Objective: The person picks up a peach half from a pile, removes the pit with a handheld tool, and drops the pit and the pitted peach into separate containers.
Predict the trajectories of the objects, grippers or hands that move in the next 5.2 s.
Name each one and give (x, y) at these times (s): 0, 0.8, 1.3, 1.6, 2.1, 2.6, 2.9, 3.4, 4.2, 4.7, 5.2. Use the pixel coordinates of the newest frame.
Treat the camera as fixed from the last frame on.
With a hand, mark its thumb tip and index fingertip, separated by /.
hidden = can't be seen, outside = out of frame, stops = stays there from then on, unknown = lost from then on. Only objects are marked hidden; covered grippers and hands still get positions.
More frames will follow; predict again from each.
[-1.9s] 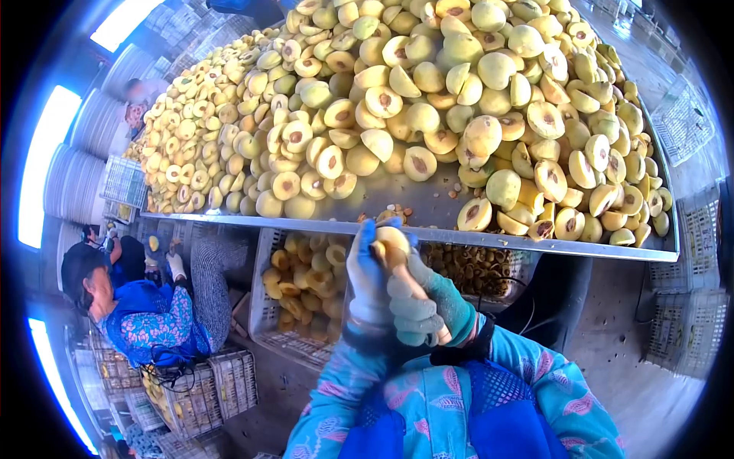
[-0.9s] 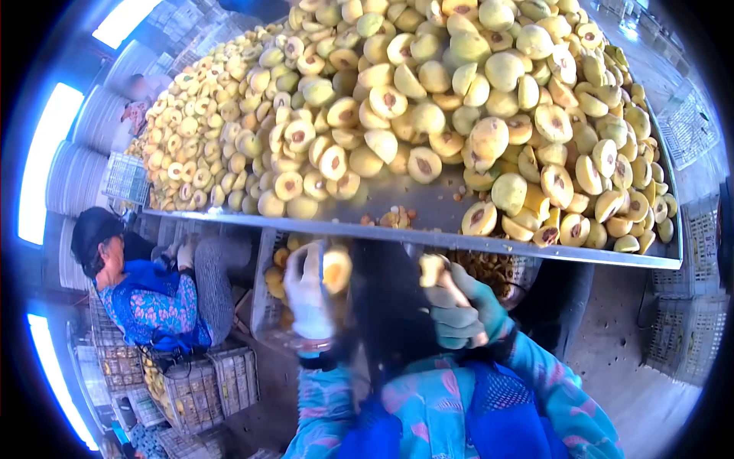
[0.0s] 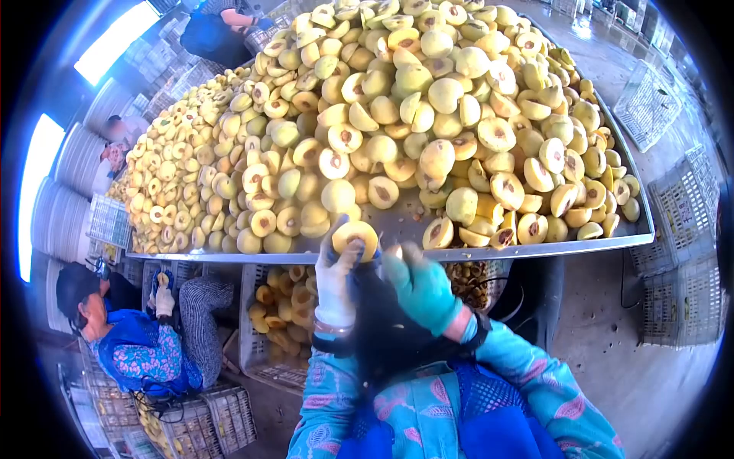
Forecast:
wooden-handled pitting tool: (397, 257) (408, 292) (437, 309) (415, 305) (386, 261) (398, 270) (402, 286) (409, 316) (378, 259) (396, 262) (403, 268)
yellow peach half: (354, 241) (395, 256) (329, 285) hidden hidden hidden hidden hidden hidden hidden hidden
yellow peach half: (314, 220) (314, 220) (314, 220) (314, 207) (372, 248) (392, 254) (393, 257) (401, 266) hidden hidden hidden
yellow peach half: hidden hidden hidden hidden (312, 237) (312, 237) (312, 237) (312, 237) (365, 244) (392, 248) (400, 253)
left hand: (356, 240)/(353, 226) (381, 243)/(387, 232) (318, 268)/(317, 258) (330, 210)/(318, 195) (350, 235)/(366, 223) (379, 235)/(389, 234) (390, 236)/(391, 235) (397, 244)/(402, 243) (355, 231)/(354, 216) (376, 231)/(381, 225) (384, 237)/(389, 230)
right hand: (381, 263)/(392, 253) (397, 271)/(389, 281) (434, 275)/(426, 296) (407, 276)/(401, 304) (376, 265)/(390, 261) (389, 274)/(393, 273) (392, 274)/(386, 272) (398, 275)/(396, 305) (375, 267)/(384, 264) (393, 265)/(394, 268) (403, 269)/(396, 271)

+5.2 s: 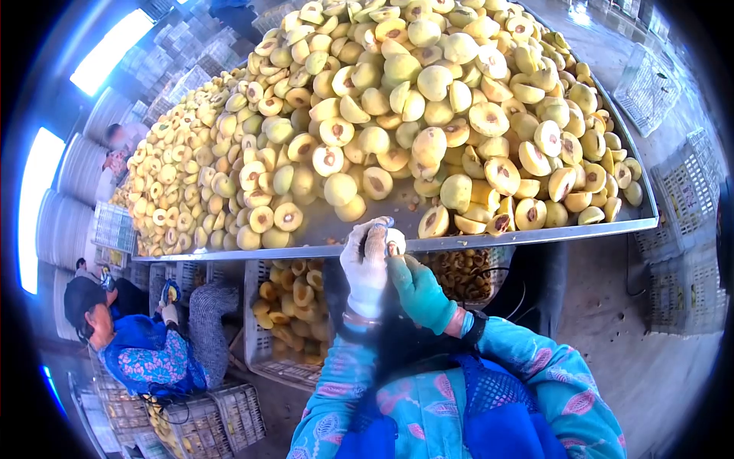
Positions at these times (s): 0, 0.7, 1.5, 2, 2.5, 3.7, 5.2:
wooden-handled pitting tool: (396, 257) (439, 293) (399, 239) (411, 296) (413, 296) (426, 309) (415, 298)
yellow peach half: (392, 242) (312, 270) hidden hidden hidden hidden hidden
yellow peach half: (339, 189) (339, 189) (382, 228) (403, 242) (409, 239) (331, 277) hidden
yellow peach half: (350, 209) (350, 209) (350, 209) (350, 209) (350, 209) (350, 209) (404, 228)
left hand: (376, 227)/(382, 220) (319, 247)/(307, 237) (365, 210)/(375, 199) (395, 229)/(393, 214) (409, 227)/(409, 217) (334, 268)/(328, 257) (401, 223)/(400, 215)
right hand: (395, 258)/(390, 261) (429, 264)/(432, 292) (393, 239)/(404, 239) (403, 253)/(395, 279) (411, 243)/(401, 275) (422, 271)/(415, 303) (405, 250)/(398, 280)

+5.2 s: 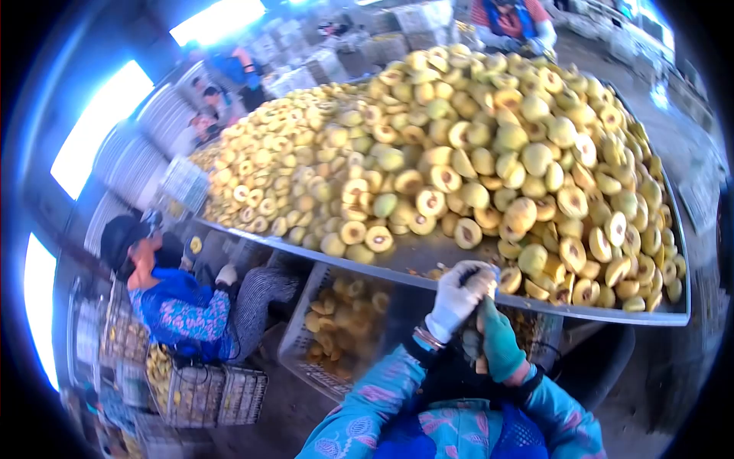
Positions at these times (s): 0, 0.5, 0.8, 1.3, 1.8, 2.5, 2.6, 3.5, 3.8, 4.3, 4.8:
wooden-handled pitting tool: (481, 339) (469, 336) (476, 345) (460, 333) (456, 287) (467, 339) (471, 333) (450, 293) (454, 302) (469, 333) (453, 316)
yellow peach half: (489, 279) (465, 294) hidden hidden hidden hidden hidden hidden hidden hidden hidden
yellow peach half: (378, 239) (378, 239) (378, 239) (397, 248) (449, 275) (467, 295) (466, 297) hidden hidden hidden hidden
yellow peach half: (353, 233) (353, 233) (353, 233) (353, 233) (353, 233) (353, 233) (353, 233) (442, 277) (452, 285) (408, 303) hidden
yellow peach half: (334, 244) (334, 244) (334, 244) (334, 244) (334, 244) (334, 244) (334, 244) (334, 244) (334, 244) (334, 244) (364, 247)
left hand: (488, 274)/(488, 266) (451, 276)/(465, 275) (378, 243)/(364, 238) (403, 249)/(398, 244) (438, 263)/(439, 252) (462, 273)/(471, 274) (451, 274)/(467, 275) (428, 264)/(436, 258) (446, 265)/(449, 263) (404, 277)/(402, 272) (352, 232)/(366, 227)
right hand: (485, 296)/(472, 320) (475, 301)/(461, 329) (478, 314)/(470, 333) (456, 301)/(448, 315) (453, 289)/(456, 292) (471, 301)/(456, 325) (476, 304)/(466, 329) (444, 290)/(447, 290) (448, 298)/(448, 299) (471, 300)/(463, 327) (447, 299)/(440, 310)

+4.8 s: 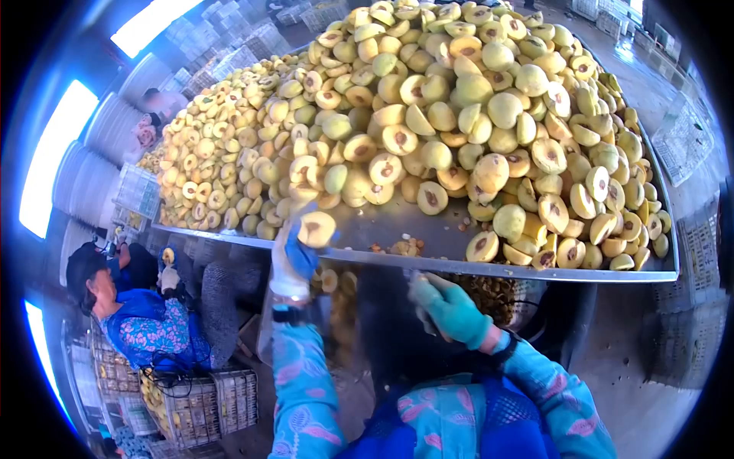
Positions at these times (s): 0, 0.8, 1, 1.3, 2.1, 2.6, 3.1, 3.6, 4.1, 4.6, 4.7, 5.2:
wooden-handled pitting tool: (427, 298) (450, 238) (457, 259) (439, 278) (456, 330) (453, 320) (461, 318) (460, 318) (461, 320) (452, 326) (453, 321) (459, 326)
yellow peach half: (317, 229) (419, 259) (415, 263) (430, 262) (445, 275) (458, 268) (459, 265) (460, 263) (461, 264) (460, 278) (466, 268) (451, 276)
left hand: (299, 217)/(315, 207) (417, 255)/(415, 234) (410, 251)/(416, 238) (416, 251)/(423, 242) (442, 263)/(447, 256) (454, 251)/(460, 247) (455, 247)/(462, 243) (455, 245)/(463, 241) (459, 250)/(464, 243) (464, 256)/(473, 258) (469, 257)/(475, 249) (443, 250)/(462, 255)
right hand: (417, 280)/(412, 292) (437, 239)/(444, 231) (442, 263)/(447, 257) (436, 278)/(442, 277) (452, 282)/(446, 313) (457, 274)/(448, 306) (457, 272)/(449, 306) (457, 268)/(447, 299) (457, 269)/(446, 303) (456, 276)/(440, 309) (457, 273)/(444, 307) (450, 281)/(446, 314)

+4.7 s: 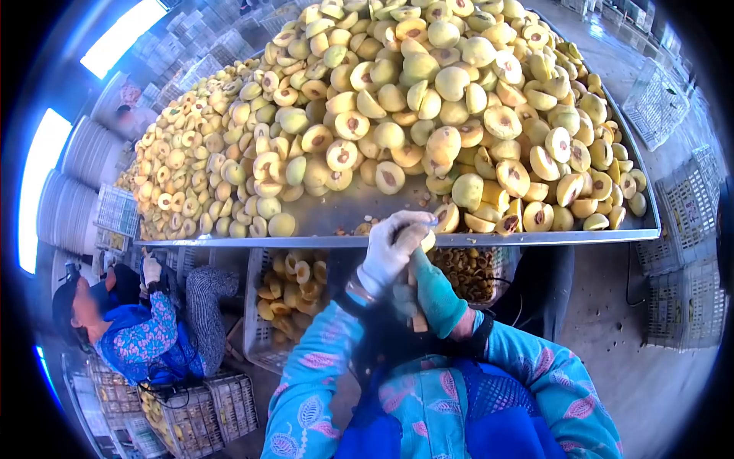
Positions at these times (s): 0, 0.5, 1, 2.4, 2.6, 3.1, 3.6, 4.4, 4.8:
wooden-handled pitting tool: (415, 293) (421, 296) (433, 290) (413, 247) (421, 241) (416, 287) (422, 297) (419, 235) (414, 253)
yellow peach half: (424, 239) (410, 249) (311, 260) hidden hidden hidden hidden hidden hidden
yellow peach half: (282, 226) (282, 226) (282, 226) (408, 228) (416, 222) (413, 235) (355, 248) hidden hidden
yellow peach half: (389, 177) (389, 177) (389, 177) (389, 177) (389, 177) (389, 177) (389, 177) (393, 214) (411, 237)
left hand: (424, 226)/(429, 219) (397, 223)/(418, 227) (301, 240)/(290, 234) (401, 215)/(401, 205) (404, 211)/(403, 201) (407, 219)/(408, 210) (356, 237)/(358, 226) (391, 200)/(397, 191) (404, 217)/(408, 214)
right hand: (413, 244)/(404, 279) (406, 252)/(405, 286) (424, 258)/(415, 280) (409, 256)/(404, 252) (417, 247)/(412, 244) (412, 247)/(396, 266) (418, 256)/(412, 289) (414, 237)/(422, 241) (411, 259)/(408, 260)

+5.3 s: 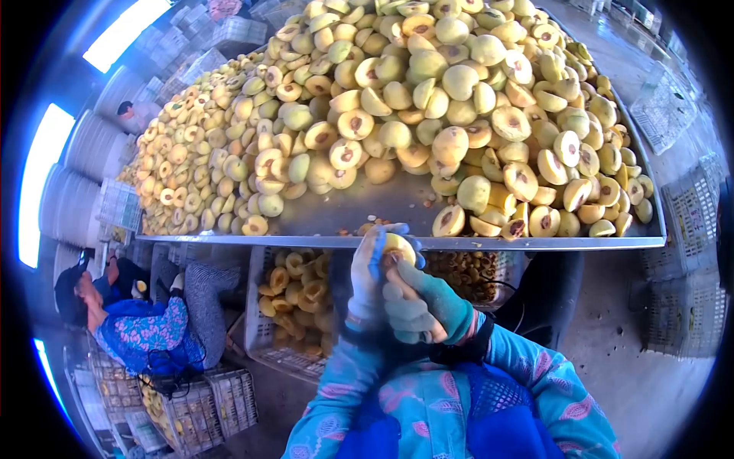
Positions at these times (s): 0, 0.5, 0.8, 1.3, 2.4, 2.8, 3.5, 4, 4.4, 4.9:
wooden-handled pitting tool: (413, 301) (421, 295) (367, 233) (384, 240) (427, 302) (394, 261) (400, 292) (409, 294) (396, 291) (440, 287)
greenish peach half: (298, 169) (292, 161) (349, 215) (375, 224) hidden hidden hidden hidden hidden hidden
yellow peach half: hidden hidden (326, 191) (326, 191) (307, 201) (341, 214) (381, 243) hidden hidden hidden
left hand: (390, 236)/(405, 230) (297, 166)/(293, 145) (335, 200)/(338, 186) (356, 210)/(362, 203) (336, 192)/(308, 180) (327, 205)/(341, 187) (361, 222)/(380, 216) (330, 255)/(326, 244) (309, 342)/(303, 337) (361, 160)/(343, 145)
right hand: (405, 260)/(403, 292) (410, 265)/(404, 290) (357, 235)/(371, 235) (377, 242)/(379, 245) (420, 270)/(412, 293) (390, 248)/(387, 259) (394, 252)/(384, 287) (409, 263)/(397, 287) (386, 268)/(390, 290) (428, 255)/(412, 266)

